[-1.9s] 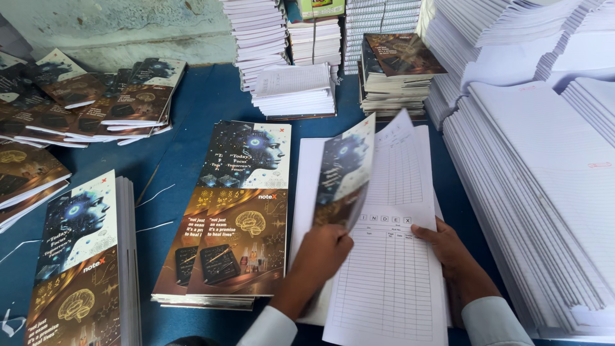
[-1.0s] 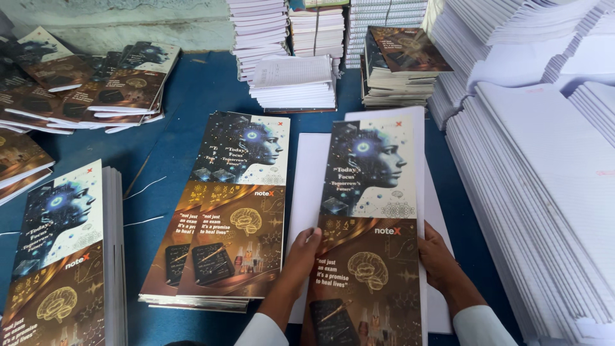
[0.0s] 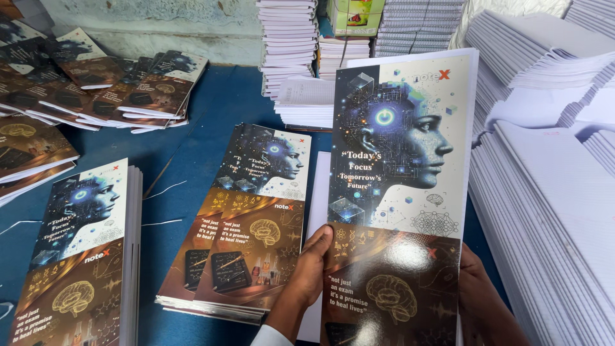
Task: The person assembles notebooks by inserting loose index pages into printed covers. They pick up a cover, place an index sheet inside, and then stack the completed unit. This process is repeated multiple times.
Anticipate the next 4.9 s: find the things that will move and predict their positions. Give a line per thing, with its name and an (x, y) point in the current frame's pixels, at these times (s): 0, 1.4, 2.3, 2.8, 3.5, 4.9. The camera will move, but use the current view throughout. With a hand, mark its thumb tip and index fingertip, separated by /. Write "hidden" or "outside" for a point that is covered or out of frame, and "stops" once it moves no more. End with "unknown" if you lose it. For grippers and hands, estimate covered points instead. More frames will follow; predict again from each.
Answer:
printed noteX notebook cover: (397, 226) (396, 228) (394, 227) (393, 229) (377, 221) (369, 205)
left hand: (327, 228)/(346, 228) (327, 227)/(347, 230) (338, 232)/(351, 235) (345, 240)/(351, 234) (334, 230)/(338, 228) (320, 222)/(312, 190)
right hand: (437, 260)/(428, 243) (436, 263)/(426, 250) (432, 267)/(424, 258) (429, 268)/(421, 259) (428, 305)/(419, 300) (413, 206)/(404, 187)

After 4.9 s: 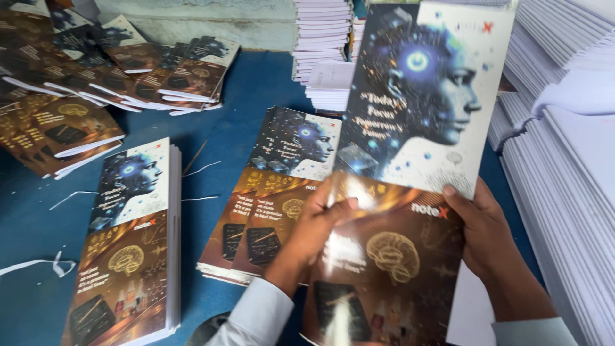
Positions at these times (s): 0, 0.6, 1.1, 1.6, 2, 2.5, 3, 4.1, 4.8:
printed noteX notebook cover: (404, 187) (198, 123) (98, 171) (124, 242) (135, 238) (134, 236) (136, 237) (124, 231) (124, 231)
left hand: (354, 202)/(346, 172) (163, 129)/(162, 106) (65, 182)/(67, 162) (97, 243)/(102, 237) (108, 236)/(100, 233) (106, 236)/(96, 234) (109, 239)/(88, 234) (293, 231)/(284, 216) (321, 265)/(304, 224)
right hand: (450, 190)/(441, 171) (250, 174)/(253, 153) (154, 215)/(178, 192) (285, 226)/(295, 209) (288, 232)/(298, 211) (286, 234)/(298, 213) (289, 234)/(298, 213) (327, 247)/(337, 243) (346, 316)/(352, 283)

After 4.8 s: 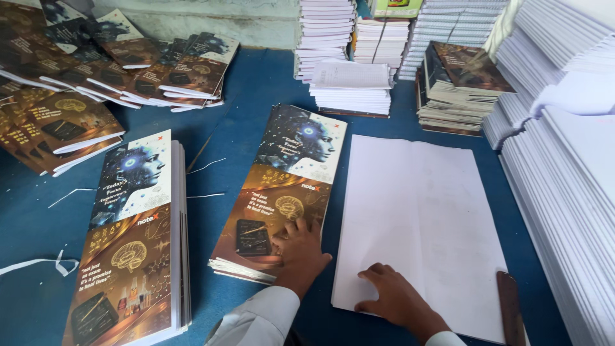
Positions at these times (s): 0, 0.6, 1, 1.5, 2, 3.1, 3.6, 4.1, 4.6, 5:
large white index sheet: (416, 226) (422, 229) (420, 230) (421, 229) (418, 225) (407, 221) (407, 227) (411, 229) (399, 226) (396, 226)
left hand: (330, 260)/(312, 220) (330, 254)/(306, 215) (330, 239)/(320, 218) (355, 243)/(344, 257) (358, 257)/(350, 254) (326, 242)/(322, 237) (339, 261)/(336, 256) (344, 258)/(337, 240) (352, 253)/(345, 228) (355, 255)/(353, 229)
right hand: (358, 309)/(362, 277) (372, 311)/(367, 296) (380, 289)/(377, 291) (376, 282)/(385, 291) (413, 283)/(416, 283) (499, 282)/(512, 286) (492, 295)/(503, 274) (509, 263)/(525, 245) outside outside

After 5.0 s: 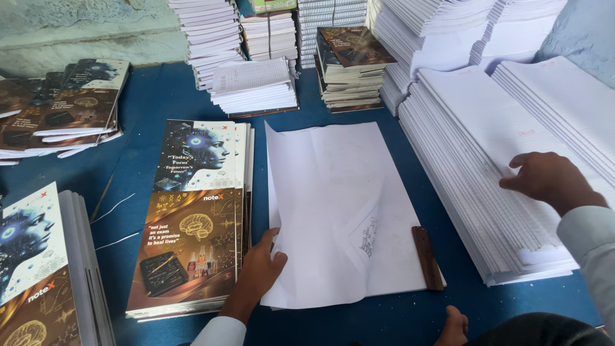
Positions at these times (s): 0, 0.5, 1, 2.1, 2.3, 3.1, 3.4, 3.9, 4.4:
large white index sheet: (322, 213) (324, 216) (319, 215) (315, 214) (317, 215) (317, 217) (313, 218) (316, 220) (309, 221)
folded bundle of ruled pages: (511, 146) (507, 155) (502, 155) (483, 170) (486, 161) (438, 121) (396, 108) (380, 161) (371, 201)
left hand: (281, 254)/(276, 229) (281, 252)/(276, 226) (276, 250)/(270, 222) (273, 248)/(268, 220) (273, 249)/(270, 221) (279, 252)/(280, 224) (282, 253)/(281, 225) (279, 250)/(274, 224) (274, 245)/(273, 220)
right hand: (505, 185)/(520, 167) (494, 193)/(509, 184) (534, 183)/(576, 188) (513, 187)/(536, 194) (506, 177)/(525, 176) (468, 109)/(467, 102) (423, 100)/(420, 95) (398, 146)/(399, 139) (389, 184)/(392, 177)

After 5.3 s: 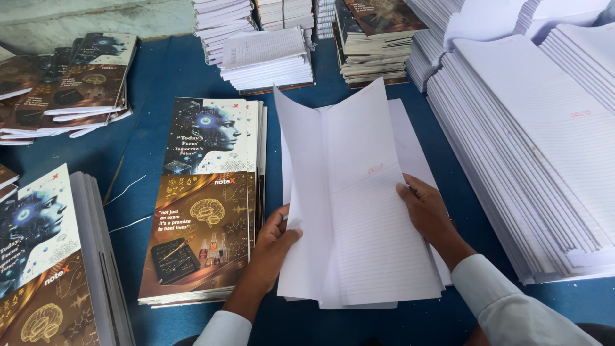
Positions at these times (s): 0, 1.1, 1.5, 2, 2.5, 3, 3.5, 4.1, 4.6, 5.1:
large white index sheet: (317, 202) (315, 203) (301, 207) (300, 208) (296, 204) (346, 204) (360, 205) (362, 173) (360, 165) (362, 163)
folded bundle of ruled pages: (375, 197) (366, 198) (364, 201) (364, 206) (364, 208) (382, 213) (401, 252) hidden hidden hidden
left hand: (300, 232)/(298, 208) (289, 219)/(294, 224) (303, 219)/(270, 221) (283, 209)/(274, 214) (312, 205)/(316, 197) (355, 223)/(348, 205) (320, 192)/(309, 185) (312, 153)/(321, 159) (310, 144)/(319, 143) (307, 143)/(319, 145)
right hand: (400, 188)/(399, 181) (387, 195)/(390, 187) (385, 201)/(394, 194) (384, 205)/(392, 205) (384, 211)/(390, 206) (383, 202)/(388, 211) (382, 202)/(380, 193) (388, 188)/(384, 169) (394, 182)/(384, 169) (390, 189)/(381, 174)

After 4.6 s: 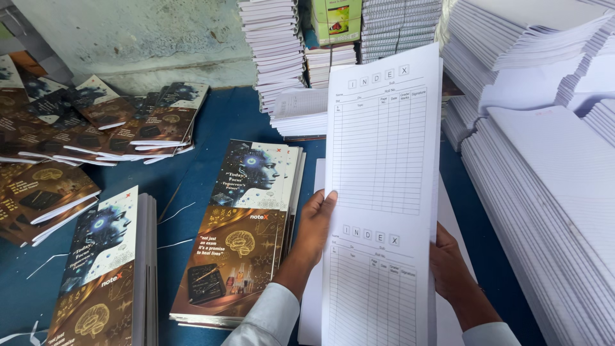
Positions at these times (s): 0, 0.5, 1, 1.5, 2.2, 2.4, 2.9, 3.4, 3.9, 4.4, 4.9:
large white index sheet: (380, 216) (381, 215) (381, 214) (379, 214) (383, 209) (404, 208) (399, 212) (373, 208) (383, 204) (393, 205) (383, 207)
left hand: (335, 193)/(344, 192) (332, 192)/(343, 194) (331, 190)/(344, 193) (332, 191)/(342, 192) (355, 207)/(355, 202) (367, 218)/(370, 208) (362, 220)/(363, 211) (342, 206)/(345, 200) (347, 205)/(349, 198) (348, 222)/(351, 210) (346, 225)/(347, 215)
right hand: (412, 237)/(404, 222) (407, 243)/(400, 227) (407, 242)/(398, 227) (405, 243)/(399, 226) (406, 242)/(396, 233) (443, 223)/(423, 216) (470, 217)/(431, 206) (432, 224)/(405, 244) (418, 218)/(411, 208) (427, 214)/(417, 203) (412, 225)/(410, 210)

